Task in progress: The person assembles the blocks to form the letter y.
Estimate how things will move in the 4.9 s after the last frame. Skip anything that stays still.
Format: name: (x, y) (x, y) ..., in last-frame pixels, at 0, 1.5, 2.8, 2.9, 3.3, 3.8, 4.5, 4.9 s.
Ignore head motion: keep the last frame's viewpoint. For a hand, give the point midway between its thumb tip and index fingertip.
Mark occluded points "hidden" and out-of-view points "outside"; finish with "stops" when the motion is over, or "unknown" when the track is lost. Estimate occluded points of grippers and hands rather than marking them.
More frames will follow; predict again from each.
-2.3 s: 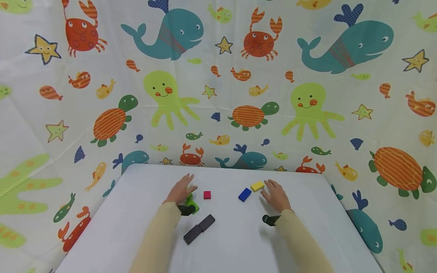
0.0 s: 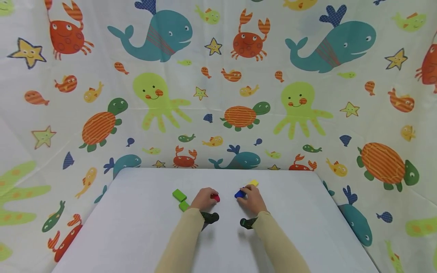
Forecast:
small red block: (216, 198) (224, 199) (229, 199) stops
blue block: (241, 194) (251, 191) (239, 193) (238, 193) stops
left hand: (213, 199) (222, 202) (225, 202) stops
right hand: (235, 195) (247, 191) (234, 193) stops

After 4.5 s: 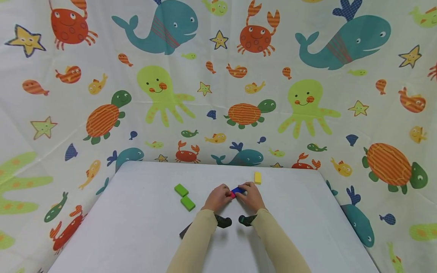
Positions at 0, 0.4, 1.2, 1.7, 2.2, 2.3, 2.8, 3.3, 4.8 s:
right hand: (234, 191) (233, 191) (234, 191) (239, 184) (255, 180) (256, 181) (253, 180) stops

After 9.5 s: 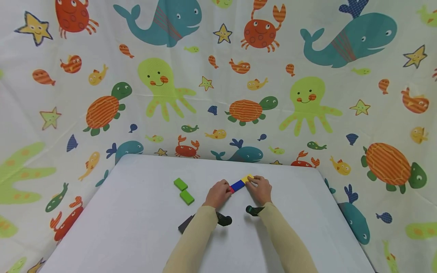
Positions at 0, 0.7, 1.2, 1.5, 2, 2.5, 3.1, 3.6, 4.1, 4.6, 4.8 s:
green block: (181, 184) (181, 184) (181, 184) (182, 184) (183, 184) (184, 184) (192, 185) (208, 183) (221, 182) stops
left hand: (227, 194) (228, 194) (216, 184) (189, 181) (179, 185) (180, 186) (187, 188) (204, 186) (217, 184) stops
right hand: (244, 181) (244, 181) (245, 179) (237, 183) (232, 186) (230, 188) stops

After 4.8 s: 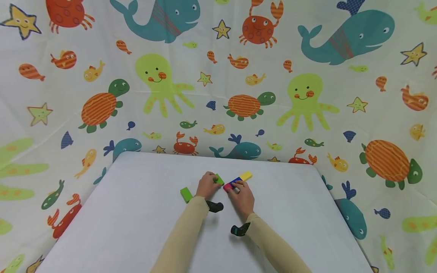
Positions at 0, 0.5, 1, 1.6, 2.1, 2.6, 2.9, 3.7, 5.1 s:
left hand: (215, 183) (216, 181) (217, 182) (219, 181) (219, 181) (219, 181) (218, 180) (205, 178) (188, 189)

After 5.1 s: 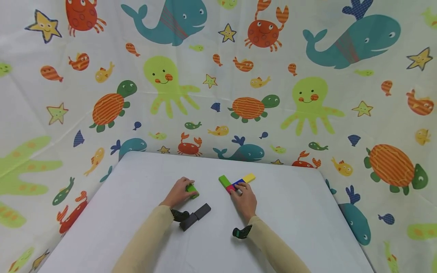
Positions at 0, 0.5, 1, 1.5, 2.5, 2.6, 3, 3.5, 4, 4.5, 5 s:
green block: (192, 191) (193, 191) (194, 186) (199, 182) (205, 178) (207, 178) (209, 172) (213, 172) (214, 170) (217, 170) (219, 171)
left hand: (192, 189) (194, 190) (192, 188) (198, 186) (203, 181) (203, 181) (206, 174) (210, 175) (211, 172) (213, 174) (215, 173)

